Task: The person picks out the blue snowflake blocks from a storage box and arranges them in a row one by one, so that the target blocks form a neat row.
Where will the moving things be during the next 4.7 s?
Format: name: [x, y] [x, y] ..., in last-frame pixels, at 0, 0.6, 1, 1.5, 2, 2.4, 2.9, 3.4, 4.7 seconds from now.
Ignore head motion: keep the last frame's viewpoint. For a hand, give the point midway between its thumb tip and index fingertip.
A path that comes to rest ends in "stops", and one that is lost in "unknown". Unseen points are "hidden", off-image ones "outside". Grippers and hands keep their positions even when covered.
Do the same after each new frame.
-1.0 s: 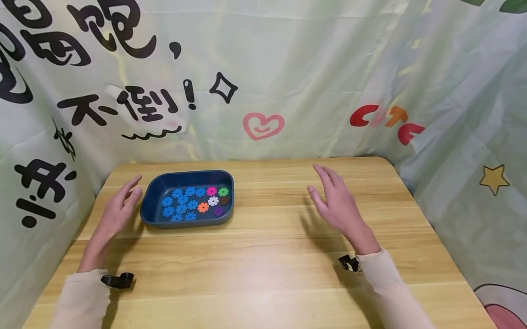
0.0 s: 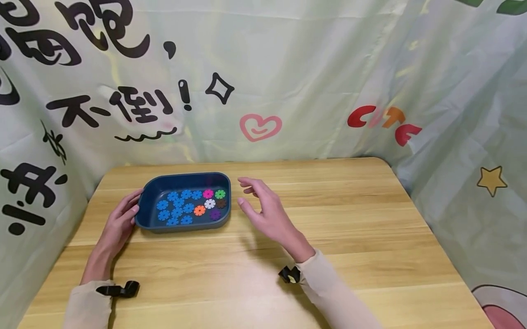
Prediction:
blue snowflake block: [189, 208] [189, 208] [189, 208] [189, 208] [189, 208] [188, 208] [189, 207] [189, 203] [206, 191]
right hand: [241, 190] [210, 190] [199, 194] [192, 199] [191, 206] [189, 208] [190, 207] [191, 200] [208, 190]

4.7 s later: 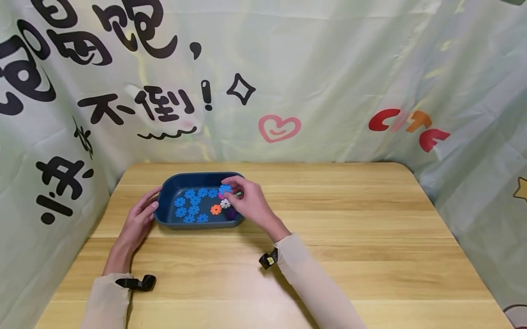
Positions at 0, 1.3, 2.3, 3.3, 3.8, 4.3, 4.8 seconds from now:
blue snowflake block: [225, 190] [259, 195] [264, 194] [263, 198] [262, 201] stops
right hand: [226, 190] [262, 196] [267, 195] [266, 200] [265, 202] [266, 203] [267, 197]

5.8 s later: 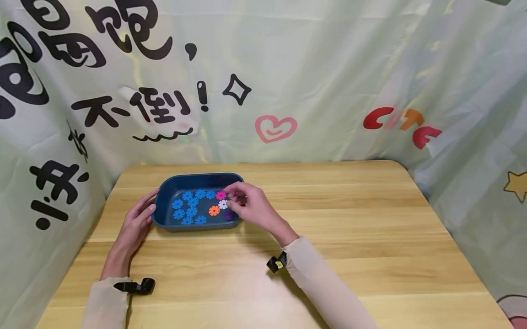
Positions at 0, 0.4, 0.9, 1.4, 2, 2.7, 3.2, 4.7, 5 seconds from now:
blue snowflake block: [201, 220] [201, 220] [201, 220] [200, 219] [200, 218] [201, 205] [210, 203] [257, 198] [267, 194]
right hand: [229, 200] [214, 205] [202, 214] [202, 220] [203, 220] [203, 204] [211, 202] [259, 198] [269, 195]

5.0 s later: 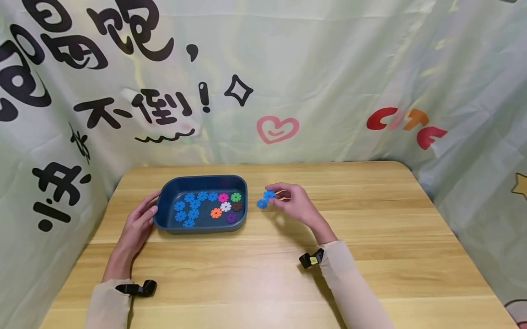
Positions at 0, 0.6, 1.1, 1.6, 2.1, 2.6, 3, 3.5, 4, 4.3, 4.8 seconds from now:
right hand: [271, 196] [280, 198] [279, 202] [277, 205] [277, 205] [277, 200] [271, 197] [248, 203] [223, 201] [219, 199] [215, 194]

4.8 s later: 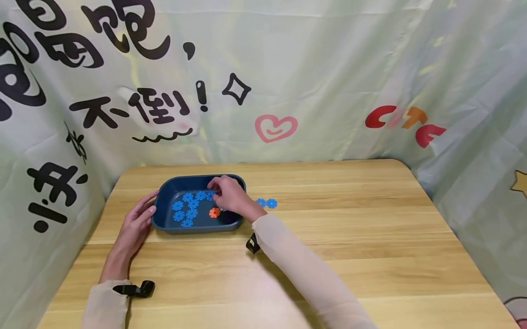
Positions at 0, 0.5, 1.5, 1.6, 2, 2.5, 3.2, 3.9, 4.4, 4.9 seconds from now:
right hand: [214, 193] [214, 191] [209, 200] [210, 201] [210, 201] [210, 204] [210, 203] [209, 194] [209, 195] [222, 196]

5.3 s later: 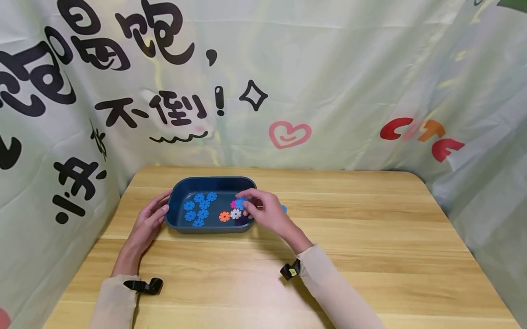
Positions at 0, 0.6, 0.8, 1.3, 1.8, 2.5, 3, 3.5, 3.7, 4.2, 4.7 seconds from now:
blue snowflake block: [241, 204] [262, 207] [267, 209] [283, 201] [294, 200] [296, 209] [294, 210] [294, 210] [293, 210] [293, 210] hidden
right hand: [243, 202] [264, 206] [270, 207] [287, 203] [298, 202] [299, 211] [297, 212] [297, 211] [297, 211] [297, 210] [289, 206]

